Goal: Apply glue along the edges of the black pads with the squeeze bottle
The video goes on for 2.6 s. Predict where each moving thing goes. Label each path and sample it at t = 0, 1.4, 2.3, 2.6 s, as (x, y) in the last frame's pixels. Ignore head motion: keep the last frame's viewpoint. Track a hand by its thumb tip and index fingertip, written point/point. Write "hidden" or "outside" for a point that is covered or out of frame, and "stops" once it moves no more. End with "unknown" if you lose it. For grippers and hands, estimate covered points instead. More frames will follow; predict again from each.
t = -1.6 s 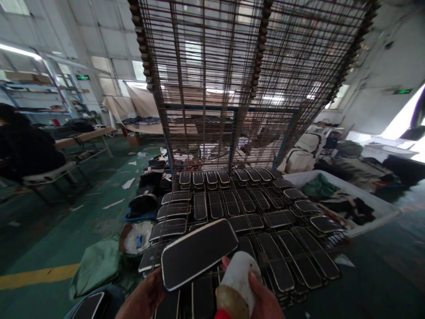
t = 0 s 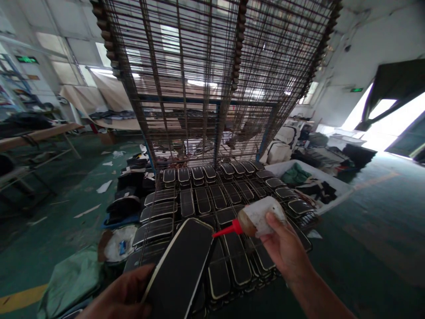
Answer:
glue squeeze bottle with red nozzle: (259, 218) (243, 266) (223, 271) (231, 230)
black pad with white edge: (181, 269) (166, 285) (169, 263) (185, 282)
left hand: (156, 314)/(181, 273) (158, 284)/(176, 256) (164, 269)/(164, 252) (179, 286)/(187, 262)
right hand: (267, 212)/(265, 203) (257, 266)/(249, 236) (238, 255)/(230, 250) (239, 224)/(239, 217)

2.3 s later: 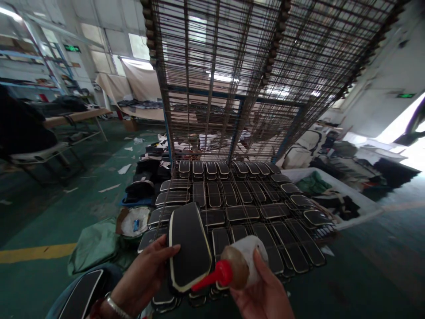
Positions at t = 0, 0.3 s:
glue squeeze bottle with red nozzle: (242, 263) (251, 226)
black pad with white edge: (189, 245) (204, 265)
left hand: (186, 249)/(184, 235) (199, 268)/(204, 248)
right hand: (258, 251)/(248, 245) (261, 222)/(259, 216)

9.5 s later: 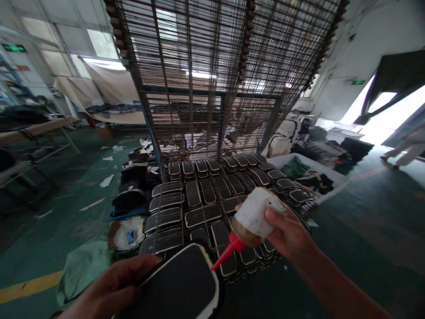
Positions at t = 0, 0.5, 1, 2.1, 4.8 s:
glue squeeze bottle with red nozzle: (255, 218) (261, 217) (258, 218) (234, 265) (268, 209)
black pad with white edge: (176, 289) (174, 274) (177, 269) (160, 287) (160, 240)
left hand: (145, 290)/(162, 264) (144, 281)/(156, 255) (152, 284)/(163, 257) (153, 269)/(156, 249) (159, 256)/(150, 254)
right hand: (266, 210)/(258, 194) (271, 208)/(265, 201) (266, 209)/(263, 206) (246, 260)/(242, 232) (281, 208)/(275, 199)

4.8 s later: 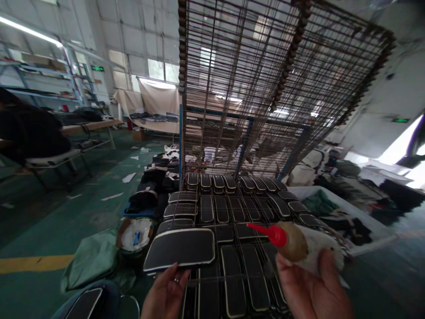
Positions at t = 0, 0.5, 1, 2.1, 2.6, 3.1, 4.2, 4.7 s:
glue squeeze bottle with red nozzle: (305, 247) (277, 276) (247, 305) (293, 247) (289, 249) (283, 271) (271, 317) (253, 311)
black pad with white edge: (181, 249) (191, 262) (205, 278) hidden hidden (202, 287) (187, 294) (189, 280)

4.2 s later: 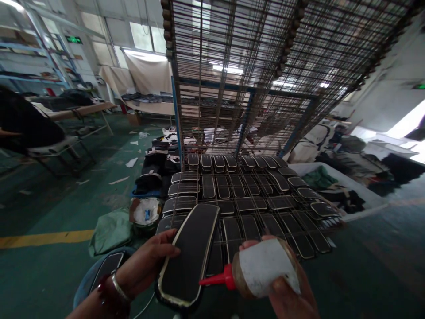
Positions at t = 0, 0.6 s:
glue squeeze bottle with red nozzle: (262, 268) (247, 264)
black pad with white edge: (189, 254) (190, 243)
left hand: (182, 254)/(191, 235) (186, 247)/(187, 231)
right hand: (283, 279)/(271, 241) (264, 256)/(254, 245)

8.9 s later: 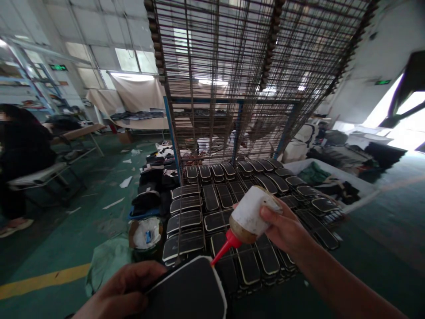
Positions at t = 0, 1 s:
black pad with white edge: (185, 296) (167, 275)
left hand: (150, 300)/(170, 282) (148, 288)/(155, 264)
right hand: (262, 209)/(252, 194) (261, 207)/(257, 202)

